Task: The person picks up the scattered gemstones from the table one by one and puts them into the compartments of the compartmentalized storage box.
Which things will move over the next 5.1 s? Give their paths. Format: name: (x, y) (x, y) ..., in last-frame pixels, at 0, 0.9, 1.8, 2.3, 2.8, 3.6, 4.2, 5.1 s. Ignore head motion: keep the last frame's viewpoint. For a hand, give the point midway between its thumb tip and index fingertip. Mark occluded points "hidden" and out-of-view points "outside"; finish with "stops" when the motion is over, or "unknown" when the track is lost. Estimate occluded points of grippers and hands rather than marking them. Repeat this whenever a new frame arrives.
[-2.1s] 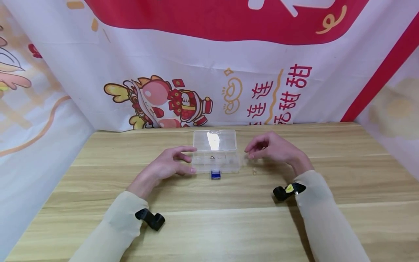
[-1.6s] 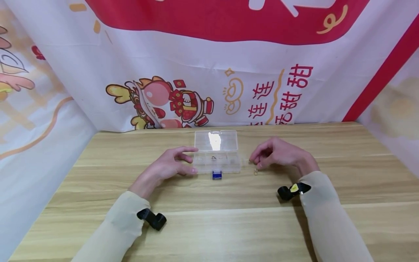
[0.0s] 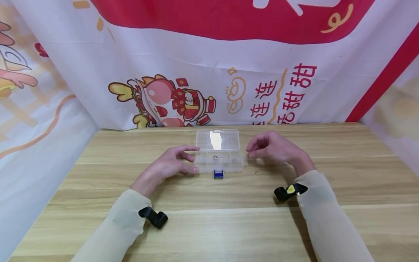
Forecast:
small clear gemstone: (248, 154) (242, 150) (233, 150) (228, 150) (224, 153) (215, 160) (212, 162) (211, 163)
right hand: (245, 154) (239, 150) (231, 149) (227, 150) (221, 153) (211, 159) (209, 161) (208, 163)

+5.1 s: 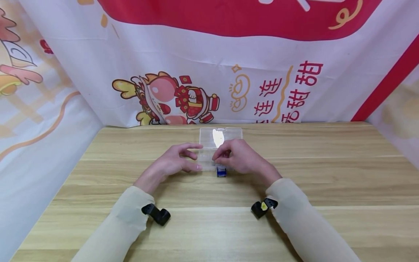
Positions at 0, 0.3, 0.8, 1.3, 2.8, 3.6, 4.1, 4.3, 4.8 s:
right hand: (211, 161) (211, 162) (211, 162) (210, 162) (240, 147) (255, 166) (255, 171) stops

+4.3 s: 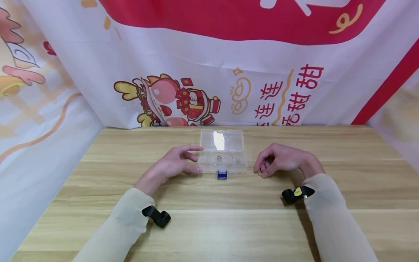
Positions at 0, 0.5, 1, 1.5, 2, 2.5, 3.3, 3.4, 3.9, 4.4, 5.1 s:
small pale yellow gemstone: (259, 174) (259, 174) (257, 160) (252, 141) (243, 134) (233, 135) (207, 154) (206, 157) (205, 162) stops
right hand: (256, 173) (255, 173) (254, 160) (248, 141) (240, 134) (230, 135) (204, 155) (203, 157) (202, 163) stops

